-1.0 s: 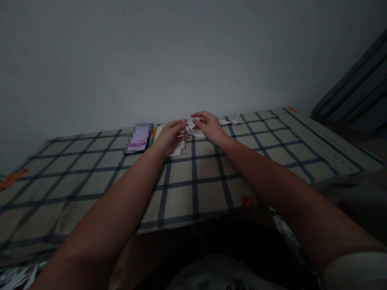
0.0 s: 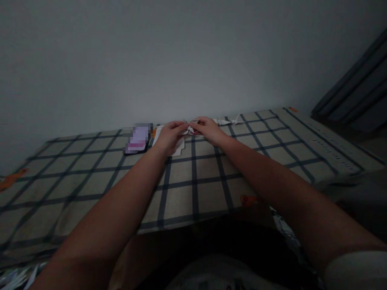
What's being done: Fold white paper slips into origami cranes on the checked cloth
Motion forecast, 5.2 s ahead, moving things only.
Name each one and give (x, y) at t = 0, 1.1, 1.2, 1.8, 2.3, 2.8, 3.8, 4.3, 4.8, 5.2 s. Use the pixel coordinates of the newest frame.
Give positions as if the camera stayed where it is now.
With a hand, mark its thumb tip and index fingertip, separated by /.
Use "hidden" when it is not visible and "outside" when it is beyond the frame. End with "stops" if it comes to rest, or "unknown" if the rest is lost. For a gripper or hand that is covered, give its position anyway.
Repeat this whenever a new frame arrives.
white origami crane: (190, 130) (190, 129) (190, 130) (194, 131) (194, 131) (195, 131) (193, 127) (194, 125) (191, 121) (190, 123)
left hand: (190, 125)/(186, 126) (188, 129)/(189, 122) (190, 129)/(190, 125) (192, 130)/(190, 128) (192, 129)/(189, 128) (193, 129)/(190, 129) (194, 130)/(187, 134) (192, 131)/(189, 131) (185, 123)/(184, 125) (180, 122)/(179, 115)
right hand: (189, 124)/(190, 125) (190, 125)/(193, 126) (191, 125)/(194, 127) (194, 126)/(193, 127) (194, 126)/(193, 127) (194, 126)/(194, 127) (195, 119)/(196, 120) (196, 118)/(196, 115) (200, 117)/(198, 115) (201, 121)/(198, 117)

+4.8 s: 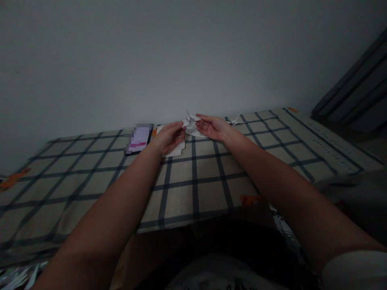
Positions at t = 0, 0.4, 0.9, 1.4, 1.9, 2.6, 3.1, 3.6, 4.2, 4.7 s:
white origami crane: (191, 121) (189, 123) (190, 124) (193, 118) (192, 123) (223, 126) (227, 128) (231, 130) stops
printed white paper slip: (179, 148) (179, 148) (179, 148) (179, 148) (179, 148) (179, 148) (179, 148) (179, 148) (158, 116) (160, 118)
left hand: (185, 123)/(184, 125) (180, 122)/(179, 115) (178, 122)/(176, 116) (184, 122)/(181, 117) (187, 123)/(188, 122) (198, 131)/(200, 128) (192, 133)/(194, 130) (165, 125)/(167, 121) (158, 125)/(159, 126) (175, 140)/(169, 135)
right hand: (200, 118)/(198, 115) (201, 121)/(198, 117) (202, 118)/(201, 116) (204, 113)/(203, 114) (196, 118)/(198, 120) (228, 124)/(229, 126) (213, 127)/(213, 128) (177, 148)/(177, 148) (180, 130)/(185, 136) (181, 132)/(181, 129)

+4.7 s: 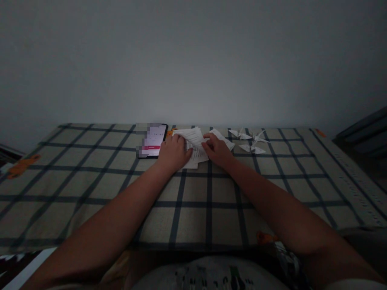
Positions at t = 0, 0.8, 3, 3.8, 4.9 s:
printed white paper slip: (193, 143) (195, 138) (201, 137) (205, 134) (206, 140)
left hand: (192, 150)/(186, 143) (197, 149)/(184, 136) unknown
right hand: (202, 144)/(201, 140) (206, 139)/(208, 144) (216, 150)/(210, 148) (216, 141)/(216, 142) (214, 142)/(213, 143)

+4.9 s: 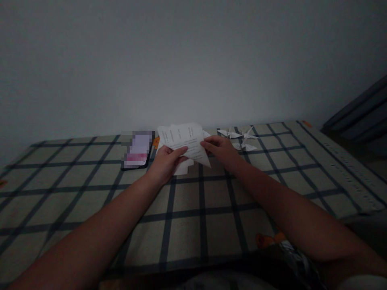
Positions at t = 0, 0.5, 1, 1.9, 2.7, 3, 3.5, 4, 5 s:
left hand: (188, 148)/(186, 136) (190, 149)/(187, 137) (189, 148)/(187, 137) (189, 148)/(188, 141) (191, 150)/(189, 143) (192, 152)/(191, 145) (191, 152)/(190, 145) (192, 152)/(191, 146) (177, 140)/(179, 141)

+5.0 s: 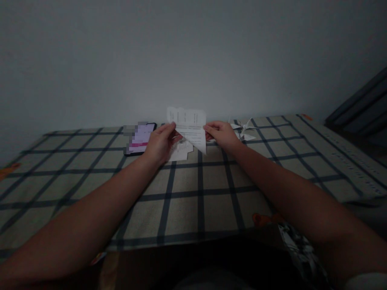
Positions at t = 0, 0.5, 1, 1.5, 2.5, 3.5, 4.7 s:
printed white paper slip: (190, 126) (188, 129) (185, 129) (182, 126) (187, 126) (188, 122) (198, 112)
left hand: (176, 124)/(178, 126) (169, 122)/(175, 123) (190, 135)/(191, 134) (187, 132)/(188, 130) (194, 140)/(194, 141) stops
right hand: (203, 127)/(202, 130) (201, 129)/(201, 132) (199, 129)/(199, 132) (196, 134)/(196, 136) (199, 128)/(201, 132) (198, 125)/(198, 129) (198, 126)/(201, 132)

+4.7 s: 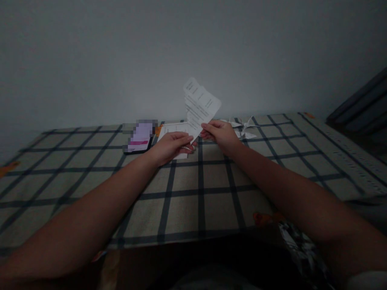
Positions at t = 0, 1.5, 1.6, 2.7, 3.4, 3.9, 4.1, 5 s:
printed white paper slip: (199, 109) (185, 122) (185, 121) (186, 125) stops
left hand: (196, 138)/(195, 142) (189, 130)/(190, 131) (189, 130)/(189, 131) (184, 126)/(184, 126) (185, 126)/(186, 127) (184, 123)/(186, 130) (181, 122)/(184, 128) (169, 118)/(171, 123)
right hand: (199, 124)/(202, 130) (193, 135)/(196, 139) (195, 131)/(196, 137) (198, 128)/(197, 131) stops

